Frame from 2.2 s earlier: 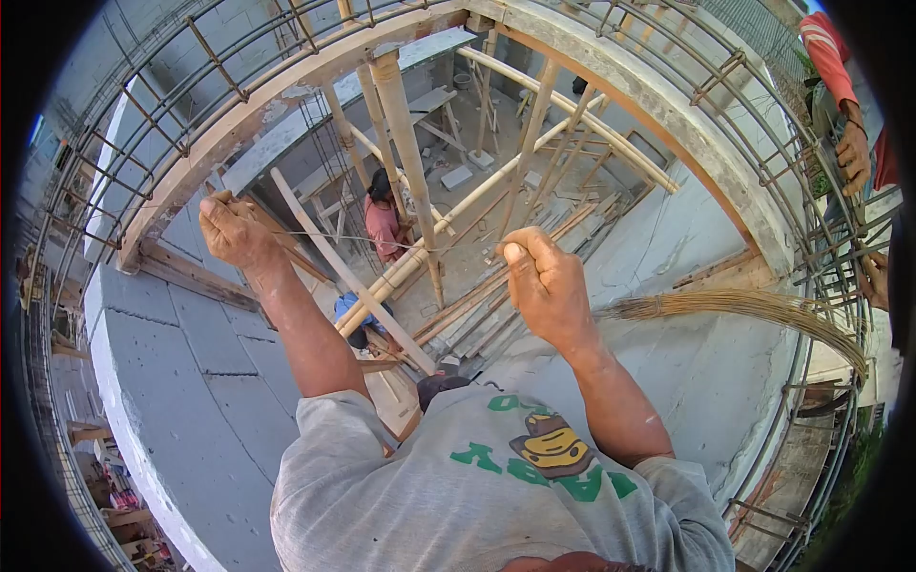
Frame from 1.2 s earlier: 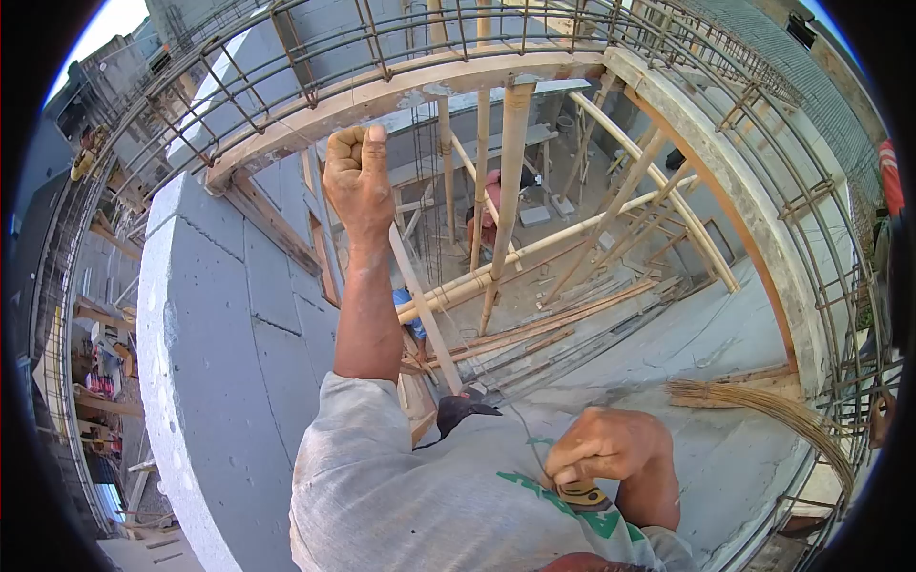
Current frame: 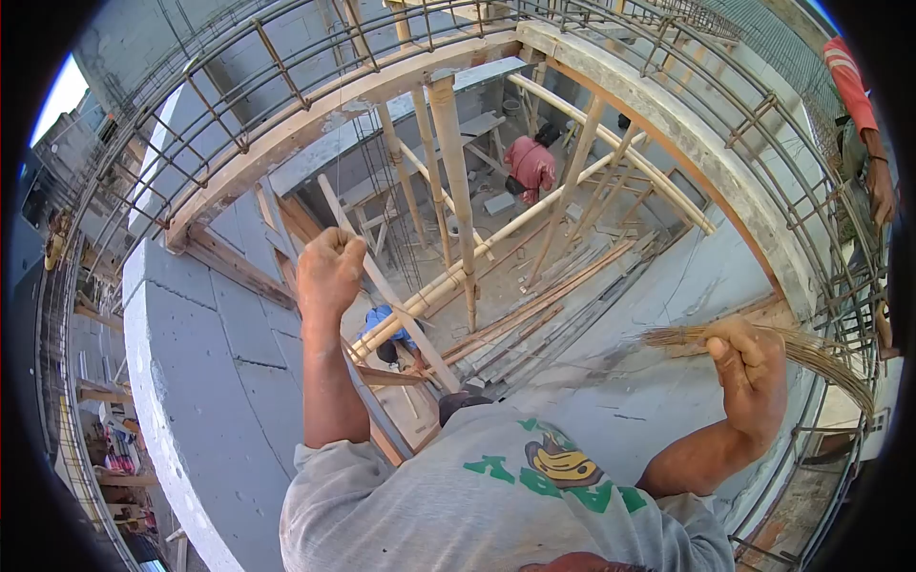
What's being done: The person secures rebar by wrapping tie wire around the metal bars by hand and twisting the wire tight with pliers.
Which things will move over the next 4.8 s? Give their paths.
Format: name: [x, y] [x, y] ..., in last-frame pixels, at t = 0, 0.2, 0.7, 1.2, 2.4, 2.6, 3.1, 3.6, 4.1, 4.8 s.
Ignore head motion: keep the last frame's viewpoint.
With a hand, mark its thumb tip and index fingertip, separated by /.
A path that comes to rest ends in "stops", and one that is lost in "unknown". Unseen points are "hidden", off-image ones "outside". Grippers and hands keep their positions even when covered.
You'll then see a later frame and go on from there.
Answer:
thin strand of tie wire: [530, 326] [587, 355] [450, 351] [464, 318] [448, 354] [461, 329] [457, 336] [468, 329] [471, 302] [451, 314]
left hand: [358, 239]/[353, 247] [450, 316]/[453, 325] [349, 274]/[352, 283] [340, 302]/[342, 305] [332, 286]/[332, 283] [333, 280]/[331, 277] [331, 259]/[340, 256] [355, 239]/[366, 241] [326, 255]/[338, 255] [319, 252]/[332, 250]
right hand: [716, 338]/[714, 340] [754, 352]/[750, 346] [538, 380]/[542, 379] [548, 301]/[551, 301] [533, 344]/[531, 361] [564, 329]/[565, 334] [559, 365]/[564, 374] [583, 378]/[580, 383] [575, 323]/[571, 335] [584, 365]/[581, 370]

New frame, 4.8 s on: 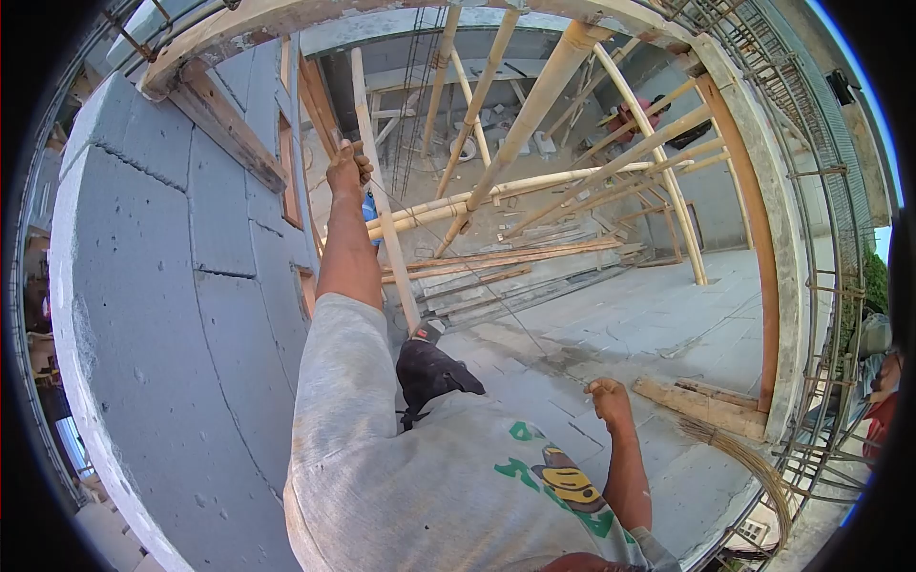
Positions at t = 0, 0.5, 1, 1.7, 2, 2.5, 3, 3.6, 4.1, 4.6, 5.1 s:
thin strand of tie wire: [487, 286] [470, 309] [468, 301] [475, 308] [472, 303] [460, 309] [455, 310] [477, 321] [531, 394] [545, 361] [579, 320]
left hand: [344, 141]/[360, 144] [324, 136]/[338, 135] [299, 149]/[306, 144] [298, 142]/[313, 141] [304, 141]/[320, 142] [290, 130]/[299, 139] [288, 138]/[308, 138] [291, 152]/[297, 150] [294, 90]/[303, 91] [319, 52]/[329, 46] [673, 102]/[657, 117]
right hand: [591, 390]/[587, 393] [584, 402]/[577, 409] [608, 401]/[598, 409] [631, 396]/[620, 406] [599, 402]/[593, 407] [633, 403]/[626, 410] [595, 416]/[594, 423] [634, 391]/[629, 401] [570, 436]/[569, 441] [583, 419]/[581, 429] [578, 400]/[581, 397]

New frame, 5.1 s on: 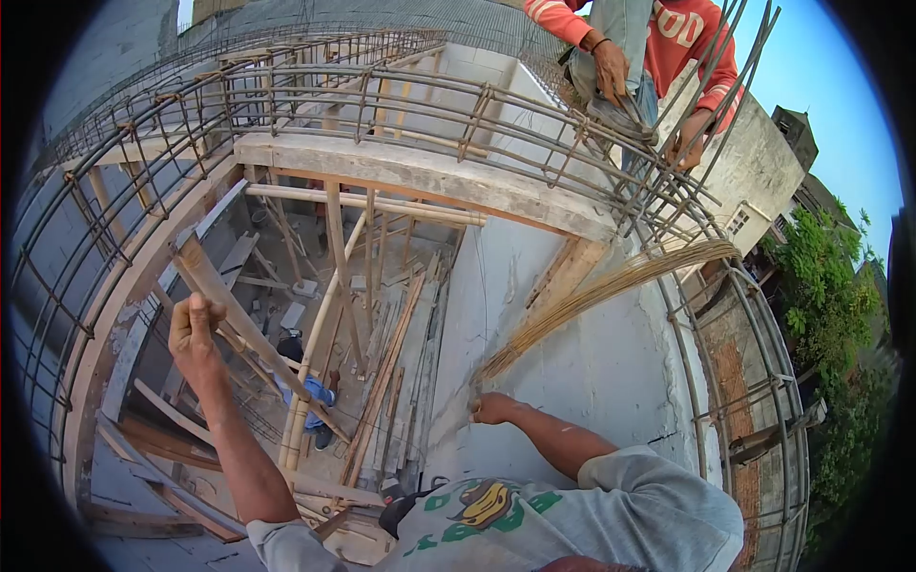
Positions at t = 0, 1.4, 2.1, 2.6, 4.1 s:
thin strand of tie wire: [358, 416] [441, 377] [423, 365] [411, 275] [456, 249]
left hand: [195, 297]/[210, 304] [488, 124]/[475, 123] [490, 122]/[476, 122] [487, 128]/[476, 128] [481, 133]/[493, 123]
right hand: [470, 422]/[475, 415] [456, 366]/[455, 371] [429, 377]/[426, 369] [450, 215]/[458, 205] [489, 144]/[480, 147]

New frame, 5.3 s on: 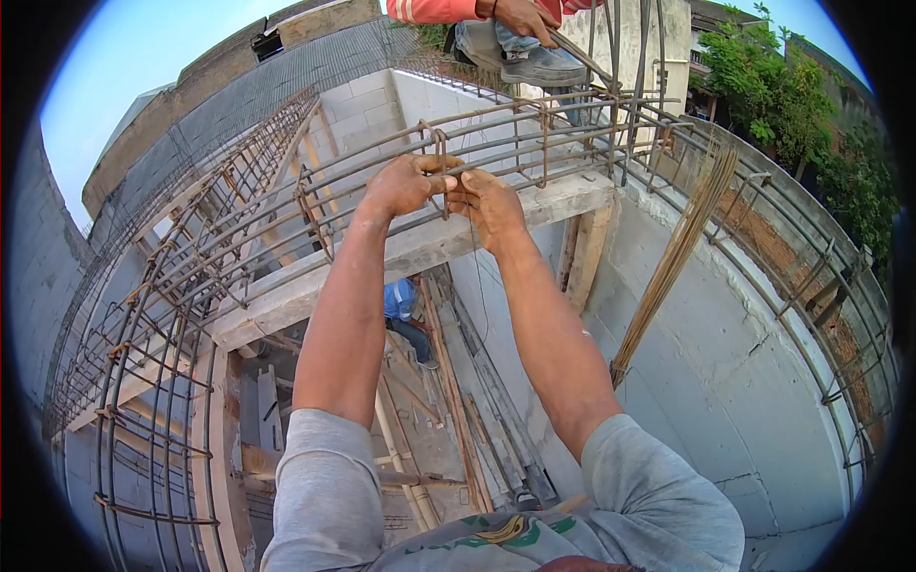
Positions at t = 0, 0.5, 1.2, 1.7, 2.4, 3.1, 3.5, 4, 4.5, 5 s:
thin strand of tie wire: [478, 279] [463, 266] [441, 261] [445, 232] [444, 189] [451, 194] [450, 194] [442, 189] [439, 187] [450, 177]
left hand: [450, 186]/[455, 165] [449, 195]/[453, 178] [453, 186]/[446, 171] [447, 202]/[441, 178] [444, 191]/[438, 182] [441, 185]/[438, 166] [440, 182]/[436, 167] [443, 183]/[433, 170] [423, 176]/[416, 175] [437, 174]/[431, 182]
right hand: [465, 171]/[454, 174] [451, 168]/[450, 179] [447, 172]/[440, 185] [446, 174]/[452, 190] [451, 178]/[453, 192] [451, 194]/[447, 191] [453, 196]/[453, 193] [444, 184]/[460, 181] [443, 184]/[456, 170] [449, 185]/[459, 164]

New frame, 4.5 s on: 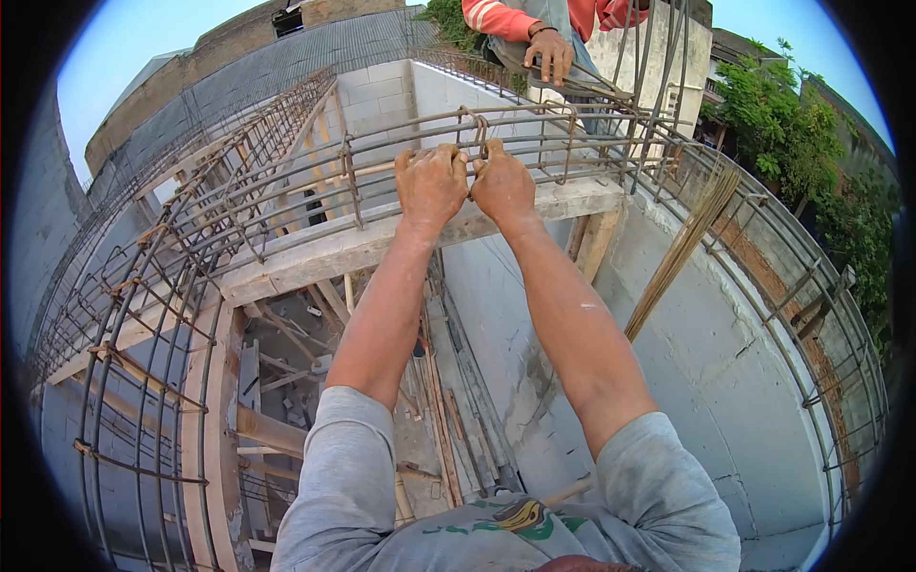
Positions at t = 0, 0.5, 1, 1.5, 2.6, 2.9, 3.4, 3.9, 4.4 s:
thin strand of tie wire: [474, 169] [483, 162] [481, 164] [533, 251] [537, 254] [537, 270] [540, 341] [524, 298] [508, 304]
left hand: [462, 156]/[453, 155] [472, 157]/[464, 165] [471, 150]/[464, 154] [471, 155]/[468, 155] [472, 161]/[469, 154] [469, 166]/[472, 151] [461, 174]/[469, 154] stops
right hand: [477, 167]/[490, 156] [482, 169]/[492, 152] [477, 165]/[480, 143] [480, 164]/[469, 148] [488, 149]/[475, 150] [483, 125]/[471, 160] [475, 155]/[495, 151] [487, 161]/[480, 169] [492, 190]/[487, 183]

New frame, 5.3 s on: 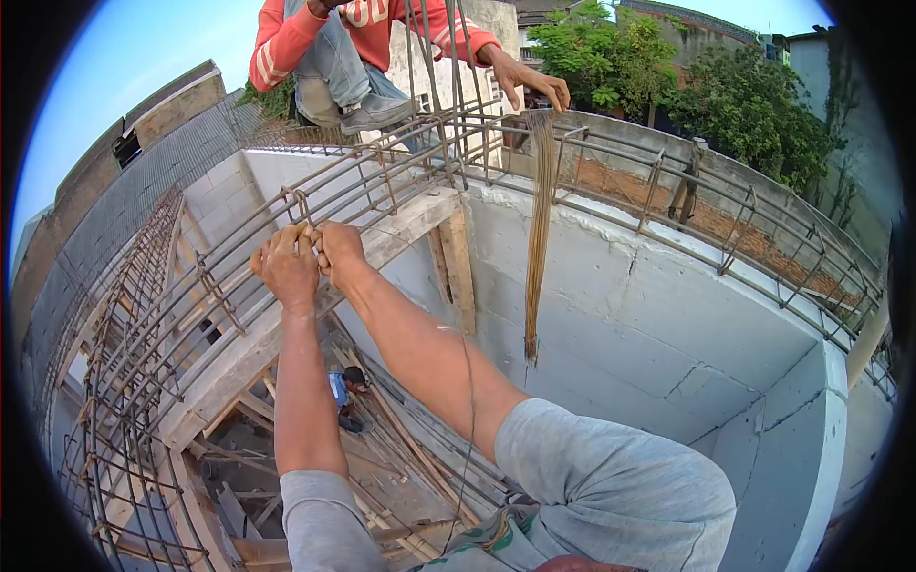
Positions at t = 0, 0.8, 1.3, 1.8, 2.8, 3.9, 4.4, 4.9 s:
thin strand of tie wire: [467, 357] [399, 307] [445, 298] [489, 326] [404, 372] [402, 374] [384, 376] [340, 257]
metal pliers: [688, 177] [688, 177] [691, 179] [742, 185] [556, 429] [359, 239] [367, 268] [372, 269]
left hand: [306, 231]/[302, 231] [314, 225]/[301, 229] [323, 247]/[337, 250] [312, 236]/[325, 223] [313, 231]/[326, 235] [320, 243]/[319, 241] [315, 247]/[324, 258] [340, 233]/[353, 239]
right hand: [319, 219]/[313, 240] [705, 151]/[729, 147] [686, 136]/[707, 155] [781, 128]/[771, 135] [539, 413]/[518, 436] [383, 268]/[382, 239] [359, 270]/[379, 291] [392, 315]/[406, 283]

